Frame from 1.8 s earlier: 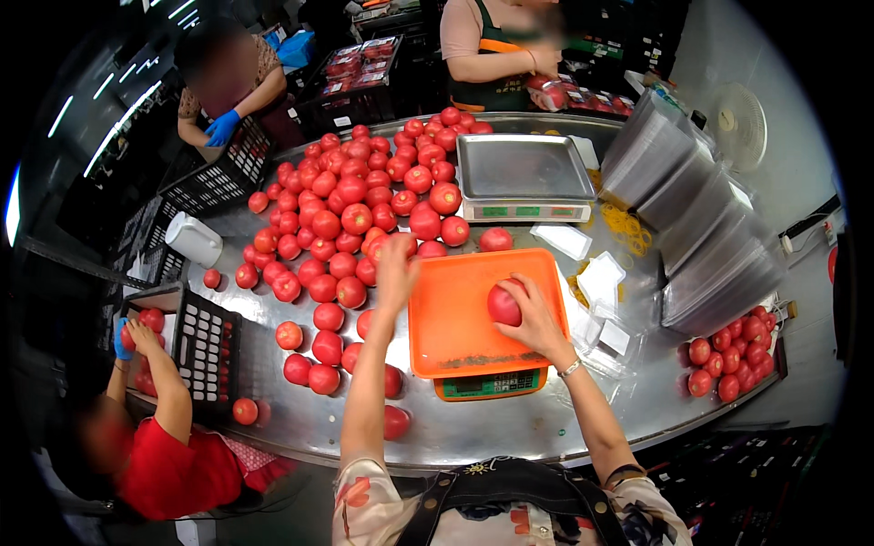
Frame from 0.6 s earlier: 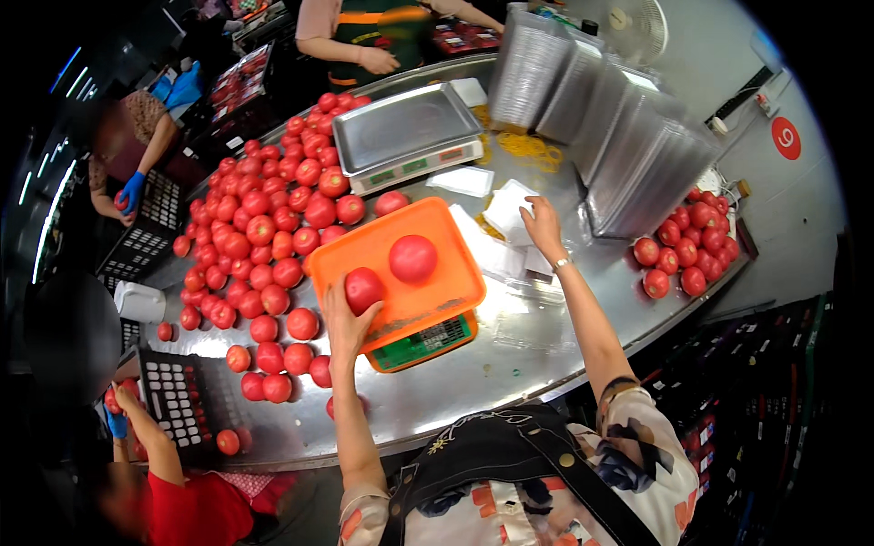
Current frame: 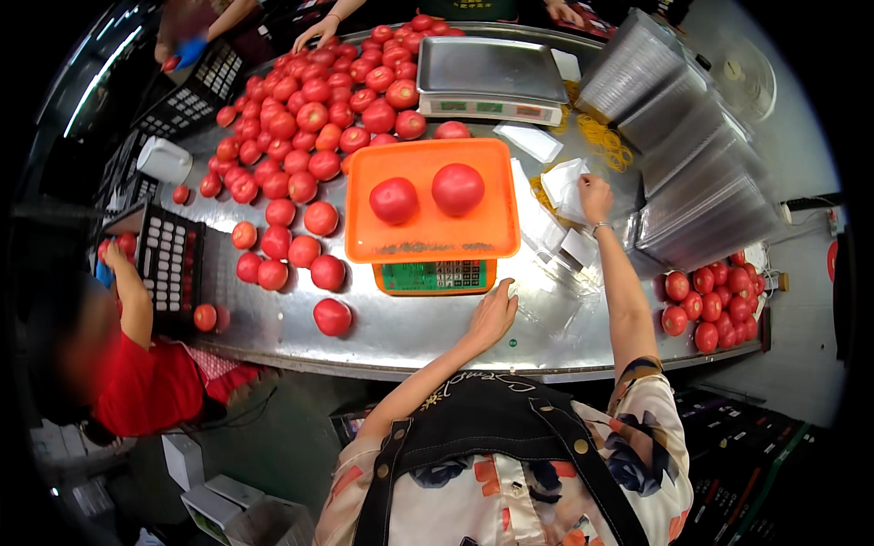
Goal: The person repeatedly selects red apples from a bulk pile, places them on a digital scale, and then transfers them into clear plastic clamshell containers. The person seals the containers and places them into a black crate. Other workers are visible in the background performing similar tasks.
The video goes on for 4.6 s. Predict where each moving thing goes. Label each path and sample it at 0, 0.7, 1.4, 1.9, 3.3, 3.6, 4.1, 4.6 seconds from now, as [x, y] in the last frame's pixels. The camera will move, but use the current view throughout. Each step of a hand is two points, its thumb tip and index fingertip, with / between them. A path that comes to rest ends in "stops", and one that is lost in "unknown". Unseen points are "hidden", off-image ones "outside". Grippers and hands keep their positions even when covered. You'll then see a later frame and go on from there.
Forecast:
large red tomato: [457, 188] [457, 188] [472, 198] [578, 263] [591, 300] [624, 310] [612, 310] [603, 310]
red tomato: [393, 201] [393, 201] [403, 197] [476, 249] [546, 291] stops
white absorbent pad: [565, 188] [554, 299] [548, 305] [548, 305] [548, 305] [548, 305] [548, 305] hidden
left hand: [516, 299]/[509, 280] [507, 294]/[501, 277] [419, 215]/[393, 174] [440, 232]/[486, 233] [544, 312]/[549, 275] [543, 313]/[548, 277] [541, 313]/[547, 275] [543, 307]/[553, 272]
right hand: [581, 179]/[585, 178] [559, 295]/[556, 283] [461, 223]/[475, 162] [618, 260]/[569, 239] [583, 308]/[598, 284] [658, 316]/[630, 295] [646, 315]/[616, 294] [635, 313]/[609, 293]

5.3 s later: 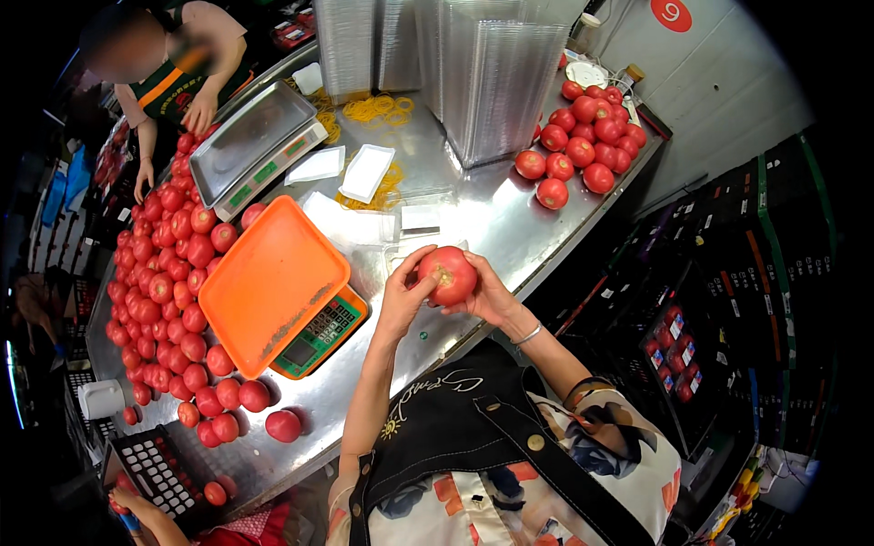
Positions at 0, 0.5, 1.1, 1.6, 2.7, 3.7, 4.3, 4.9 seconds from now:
labeled clear plastic clamshell: [425, 250] [425, 250] [425, 250] [425, 250] [425, 250] [425, 250] [434, 278] [433, 281]
left hand: [438, 273]/[434, 247] [424, 273]/[418, 251] [422, 298]/[417, 263] [426, 297]/[402, 259] [422, 289]/[395, 258] [430, 293]/[402, 265] [421, 305]/[398, 274] [394, 316]/[392, 303]
right hand: [468, 250]/[438, 260] [463, 259]/[448, 249] [445, 293]/[439, 256] [446, 240]/[462, 210] [447, 299]/[426, 267] [447, 293]/[435, 260] [471, 255]/[456, 243] [482, 298]/[477, 282]

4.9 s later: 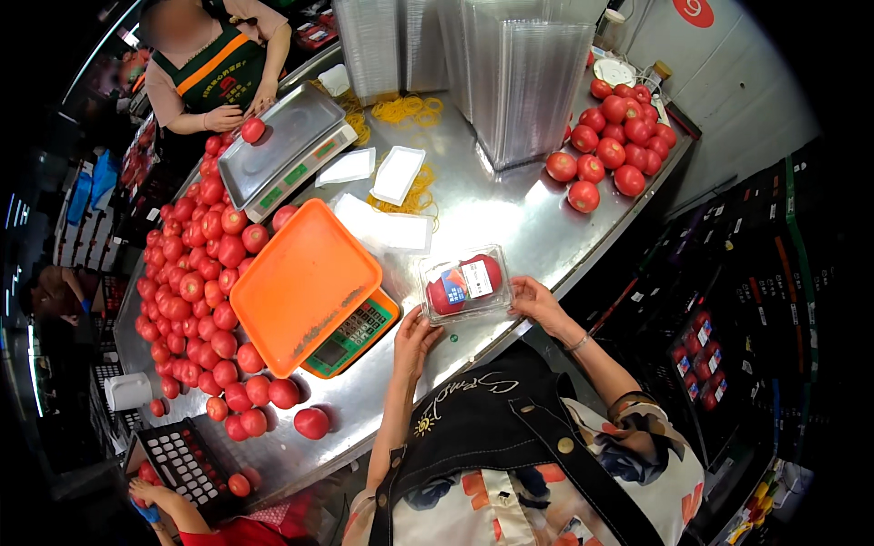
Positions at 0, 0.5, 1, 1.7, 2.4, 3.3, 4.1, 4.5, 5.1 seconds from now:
large red tomato: [483, 273] [483, 273] [483, 273] [483, 273] [673, 314] hidden hidden hidden hidden
red tomato: [444, 293] [444, 293] [444, 293] [444, 293] [633, 263] hidden hidden hidden hidden
labeled clear plastic clamshell: [464, 284] [462, 292] [478, 288] [478, 288] [610, 287] [688, 428] hidden hidden hidden
left hand: [424, 317]/[423, 305] [419, 315]/[420, 299] [425, 257]/[408, 246] [441, 314]/[420, 292] [517, 289]/[511, 247] [521, 331]/[514, 298] [499, 328]/[490, 315] [403, 367]/[390, 361] [330, 399]/[295, 415]
right hand: [512, 301]/[508, 285] [483, 222]/[484, 218] [428, 202]/[432, 202] [482, 224]/[485, 224] [627, 290]/[640, 259] [691, 414]/[696, 415] [532, 36]/[534, 33] [537, 23]/[541, 27] [548, 4]/[550, 8]

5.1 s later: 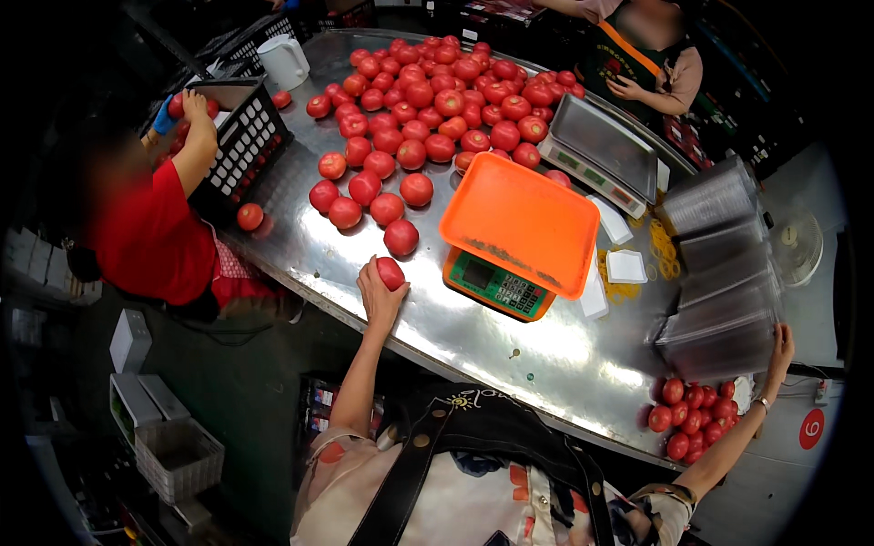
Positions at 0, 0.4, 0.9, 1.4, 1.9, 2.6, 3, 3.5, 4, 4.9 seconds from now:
labeled clear plastic clamshell: hidden [752, 343] [589, 342] stops
red tomato: [389, 274] [362, 248] stops
red tomato: hidden hidden hidden [415, 101] [456, 125] [463, 139] stops
red tomato: hidden hidden hidden hidden hidden [514, 109] [503, 117] [548, 223] stops
red tomato: hidden hidden [530, 127] [530, 127] [530, 127] [530, 127] [530, 127] [531, 129] [515, 125] [506, 207]
left hand: [405, 285]/[372, 256] [378, 258]/[350, 232] [383, 207]/[367, 188] [429, 105]/[406, 88] [466, 132]/[456, 109] [501, 124]/[523, 110] [498, 122]/[511, 111] [523, 143]/[535, 118] [521, 139]/[515, 112] [424, 149]/[398, 115]
right hand: [779, 325]/[776, 327] [775, 335]/[778, 331] [553, 368]/[563, 359] [479, 352]/[481, 348] [498, 328]/[498, 325] [513, 327]/[513, 323] [535, 256]/[555, 239] [530, 236]/[551, 203] [531, 239]/[556, 208] [584, 288]/[615, 278]

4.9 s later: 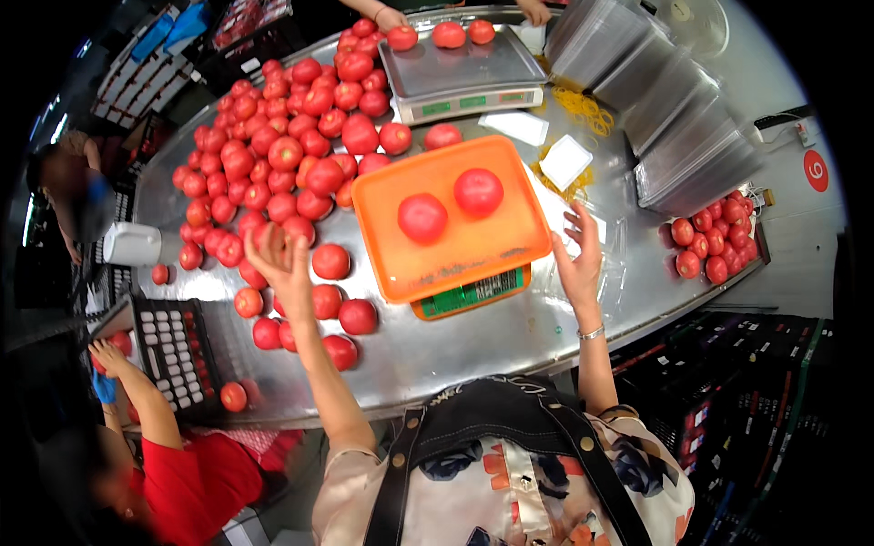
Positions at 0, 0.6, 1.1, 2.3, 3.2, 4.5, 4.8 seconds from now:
red tomato: [478, 191] [464, 196] [460, 190] stops
red tomato: [422, 218] [429, 216] [278, 225] [270, 216] stops
red tomato: [442, 138] [442, 138] [445, 146] [418, 204] [418, 209] [360, 319] [360, 319]
red tomato: hidden hidden hidden hidden [289, 152] [393, 208] [401, 208]
left hand: [304, 238]/[253, 227] [444, 236]/[423, 190] [295, 222]/[264, 208] [267, 220]/[244, 213] [308, 152]/[274, 145] [405, 226]/[372, 180] [399, 238]/[354, 195]
right hand: [552, 234]/[574, 202] [465, 201]/[472, 170] [445, 166]/[444, 133] [565, 224]/[573, 199] [418, 240]/[402, 194] [408, 327]/[396, 308] [540, 307]/[545, 289]

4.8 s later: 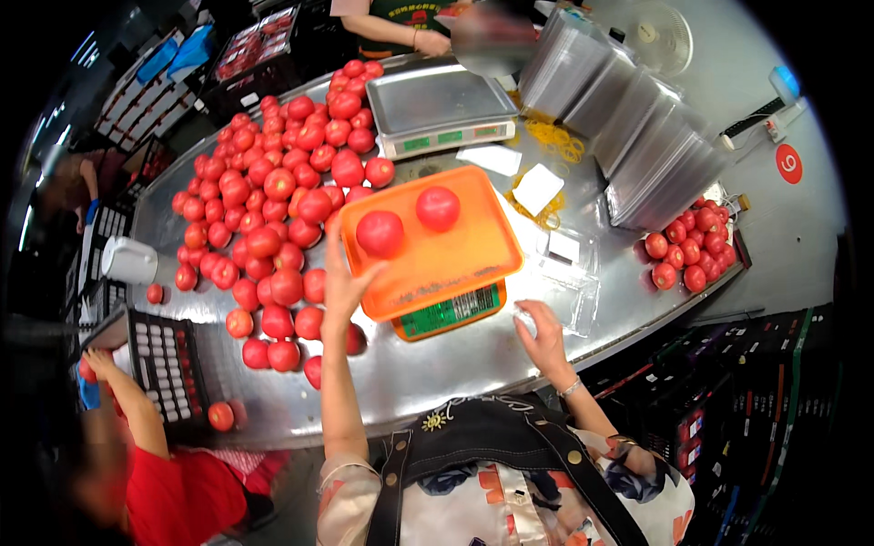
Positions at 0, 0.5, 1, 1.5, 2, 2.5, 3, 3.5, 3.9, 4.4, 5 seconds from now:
red tomato: [437, 209] [437, 209] [434, 211] [457, 214] [487, 338] [455, 371] [371, 367] [364, 373] [377, 371] stops
red tomato: [285, 285] [285, 285] [285, 285] [282, 286] [441, 218] [445, 226] stops
white absorbent pad: [537, 190] [537, 190] [537, 190] [537, 190] [537, 190] [537, 190] [537, 190] [529, 190] [525, 196] [519, 194] [579, 216]
left hand: [379, 263]/[338, 222] [263, 348]/[246, 348] [305, 327]/[277, 325] [300, 275]/[267, 276] [449, 239]/[441, 199] [445, 361]/[436, 343] [374, 359]/[354, 350] [369, 375]/[340, 368] [385, 321]/[356, 302] [389, 258]/[365, 214] [391, 250]/[364, 212]
right hand: [516, 323]/[519, 305] [542, 330]/[542, 316] [459, 235]/[453, 196] [451, 227]/[448, 194] [485, 343]/[468, 316] [469, 381]/[452, 345] [554, 330]/[551, 312] [541, 189]/[536, 180] [534, 179]/[528, 174] [533, 190]/[528, 186] [591, 219]/[593, 220]

